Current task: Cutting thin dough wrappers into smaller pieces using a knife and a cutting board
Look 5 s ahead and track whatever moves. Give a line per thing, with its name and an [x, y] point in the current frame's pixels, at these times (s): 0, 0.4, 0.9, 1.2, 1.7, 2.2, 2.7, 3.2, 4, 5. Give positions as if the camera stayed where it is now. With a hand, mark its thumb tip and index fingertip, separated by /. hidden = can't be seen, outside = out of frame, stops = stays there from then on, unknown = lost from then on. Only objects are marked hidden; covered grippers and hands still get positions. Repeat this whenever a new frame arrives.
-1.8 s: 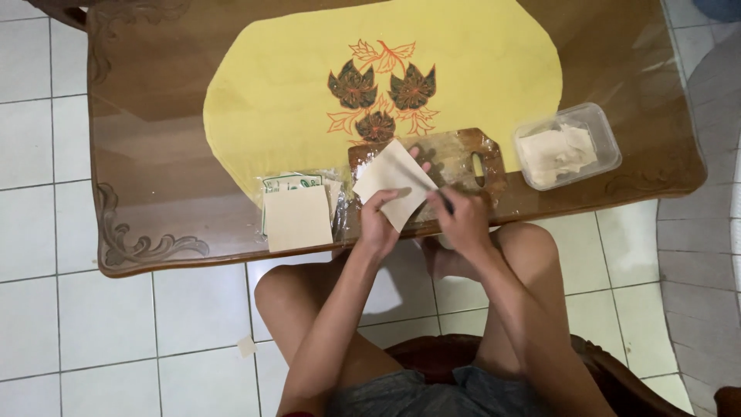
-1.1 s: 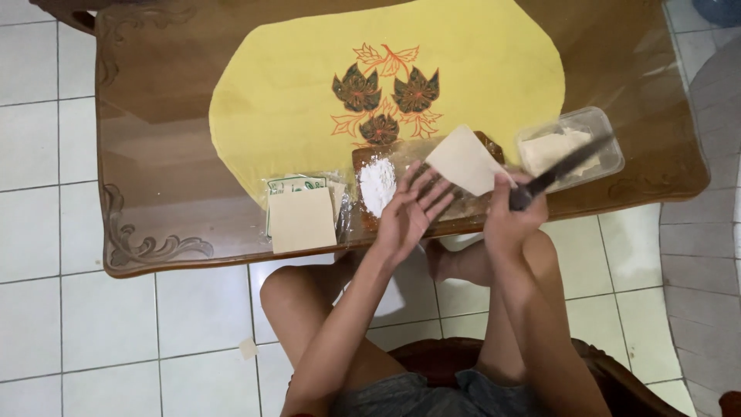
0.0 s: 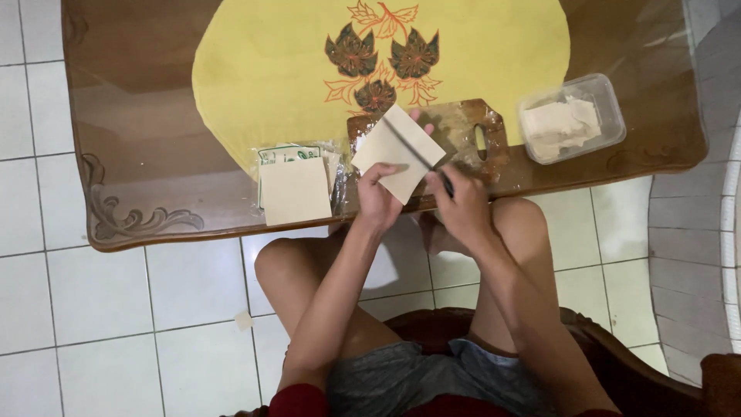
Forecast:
black-handled kitchen knife: [424, 161] [413, 165] [432, 147] [432, 144] [426, 154] [433, 154] [444, 155] [445, 132] [501, 115] [430, 149]
thin pale dough wrapper: [398, 153] [400, 154] [398, 153] [398, 152] [398, 156] [397, 158] [394, 152] [389, 152] [426, 166] [397, 151]
left hand: [395, 159]/[408, 137] [404, 162]/[414, 137] [399, 164]/[409, 140] [399, 160]/[411, 137] [406, 157]/[416, 114] [397, 163]/[388, 108] [384, 157]/[399, 142] [375, 130]/[392, 109] [416, 164]/[425, 159] [411, 154]/[409, 132]
right hand: [429, 172]/[438, 190] [415, 171]/[432, 193] [432, 162]/[439, 180] [435, 157]/[440, 176] [428, 162]/[432, 185] [433, 162]/[442, 185] [437, 158]/[446, 177] [448, 155]/[439, 173] [461, 150]/[463, 149] [430, 166]/[438, 185]

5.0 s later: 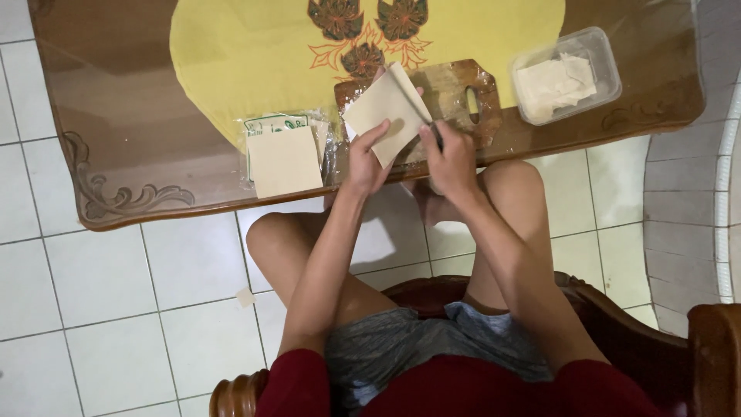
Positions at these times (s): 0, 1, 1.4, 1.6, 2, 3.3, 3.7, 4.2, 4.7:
black-handled kitchen knife: [420, 111] [418, 112] [435, 112] [431, 96] [481, 73] [432, 127] [410, 152] [397, 148] [493, 121]
thin pale dough wrapper: [387, 115] [387, 114] [383, 115] [381, 116] [409, 111] [323, 89] [322, 91] [332, 94] [428, 120]
left hand: [400, 116]/[398, 95] [388, 125]/[391, 109] [378, 98]/[378, 77] [382, 115]/[382, 93] [404, 123]/[405, 108] [297, 97]/[305, 78] [297, 85]/[307, 64] [323, 96]/[323, 81] [428, 114]/[424, 109]
right hand: [421, 128]/[430, 148] [418, 125]/[426, 140] [430, 121]/[435, 149] [419, 128]/[430, 140] [456, 110]/[456, 121] [436, 164]/[433, 137] [420, 187]/[416, 160] [407, 189]/[405, 162] [490, 153]/[500, 129]

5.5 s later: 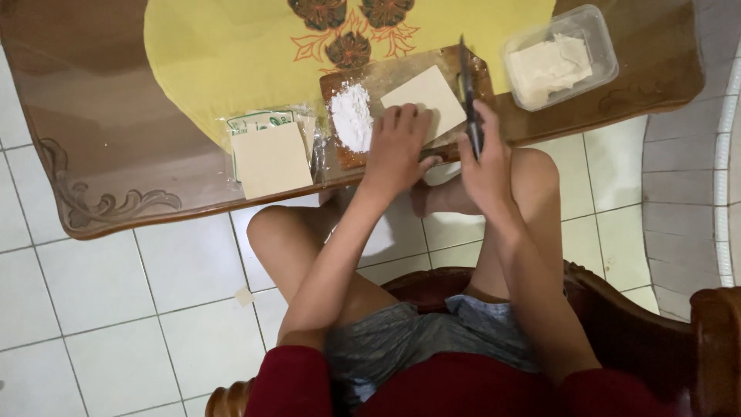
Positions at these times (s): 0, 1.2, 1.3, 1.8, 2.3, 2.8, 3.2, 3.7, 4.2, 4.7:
black-handled kitchen knife: [469, 98] [459, 105] [461, 103] [421, 105] [424, 106] [423, 106] [422, 107] [423, 105] [422, 101] [422, 98]
left hand: [432, 162]/[429, 116] [411, 152]/[429, 118] [415, 152]/[429, 116] [418, 138]/[421, 111] stops
right hand: [461, 131]/[474, 97] [454, 141]/[468, 111] [457, 137]/[471, 111] [435, 155]/[430, 118] [434, 155]/[431, 120] [433, 153]/[429, 120] [429, 158]/[426, 121] [434, 153]/[432, 119] [431, 151]/[428, 115] [433, 146]/[429, 113]

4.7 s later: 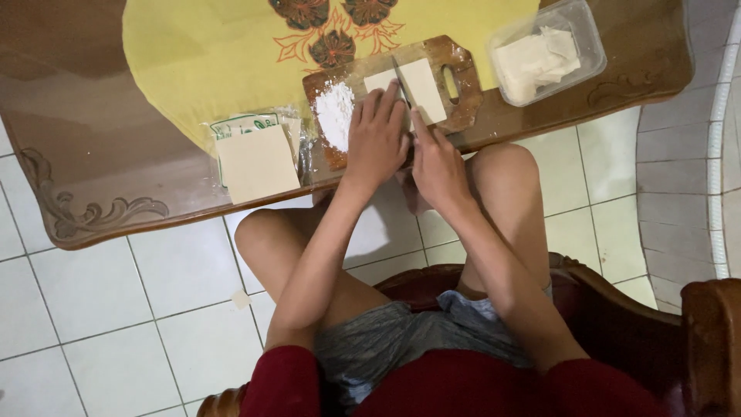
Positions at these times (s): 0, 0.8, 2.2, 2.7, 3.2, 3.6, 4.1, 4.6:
black-handled kitchen knife: [406, 96] [410, 107] [409, 108] [411, 116] [410, 116] [410, 113] [411, 113] [413, 125]
left hand: [403, 133]/[402, 109] [400, 133]/[403, 110] [408, 131]/[401, 98] stops
right hand: [419, 144]/[414, 110] [425, 155]/[420, 124] [422, 156]/[420, 120] [421, 163]/[421, 127] [420, 161]/[420, 125] [420, 159]/[419, 124] [420, 161]/[420, 125] [427, 176]/[425, 138]

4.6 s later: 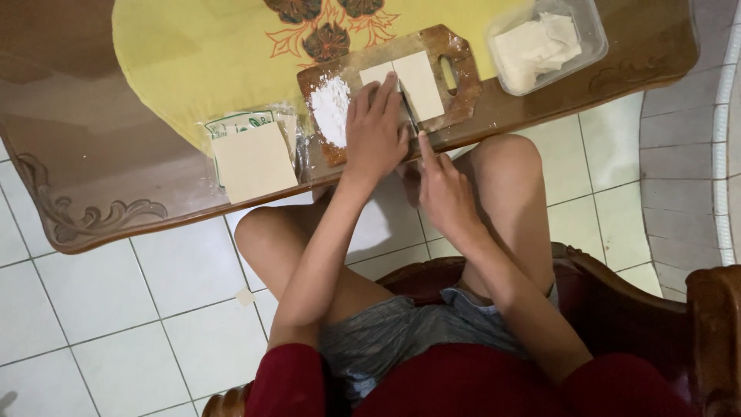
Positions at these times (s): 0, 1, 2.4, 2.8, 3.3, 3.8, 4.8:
black-handled kitchen knife: [411, 119] [425, 149] [456, 89] [456, 89] [455, 91] [447, 88] [443, 89]
thin pale dough wrapper: [406, 89] [406, 89] [424, 95] [419, 83] [423, 94] [430, 95] [425, 99]
left hand: [405, 125]/[399, 93] [405, 123]/[401, 96] [419, 101]/[420, 90] [405, 52]/[403, 45] [410, 66]/[410, 58] [428, 112]/[415, 65] [430, 133]/[410, 74]
right hand: [426, 171]/[424, 133] [441, 201]/[430, 171] [468, 128]/[458, 93] [463, 125]/[464, 89] [455, 129]/[457, 107] [452, 126]/[454, 117] [447, 118]/[444, 115]

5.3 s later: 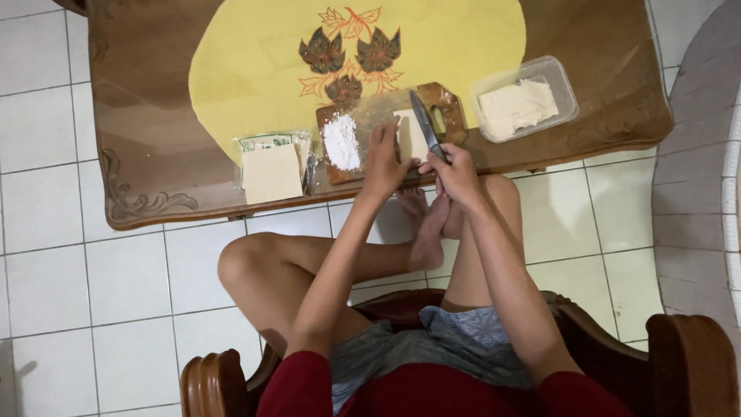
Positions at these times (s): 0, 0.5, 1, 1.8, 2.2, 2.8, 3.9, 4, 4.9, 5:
black-handled kitchen knife: [427, 130] [426, 127] [425, 126] [426, 126] [441, 122] [457, 114] [451, 115] [449, 114] [438, 113] [437, 115]
left hand: [418, 164]/[399, 119] [418, 156]/[398, 120] [416, 162]/[397, 123] [418, 168]/[410, 108] [405, 134]/[403, 124] [394, 152]/[388, 127] [392, 159]/[389, 125] [387, 159]/[389, 127] stops
right hand: [430, 155]/[428, 154] [429, 155]/[429, 153] [429, 154]/[427, 151] [427, 157]/[425, 152] [438, 148]/[436, 140] [444, 145]/[450, 133] [440, 147]/[445, 133] [439, 148]/[444, 133] [432, 147]/[434, 134] [431, 147]/[433, 136]

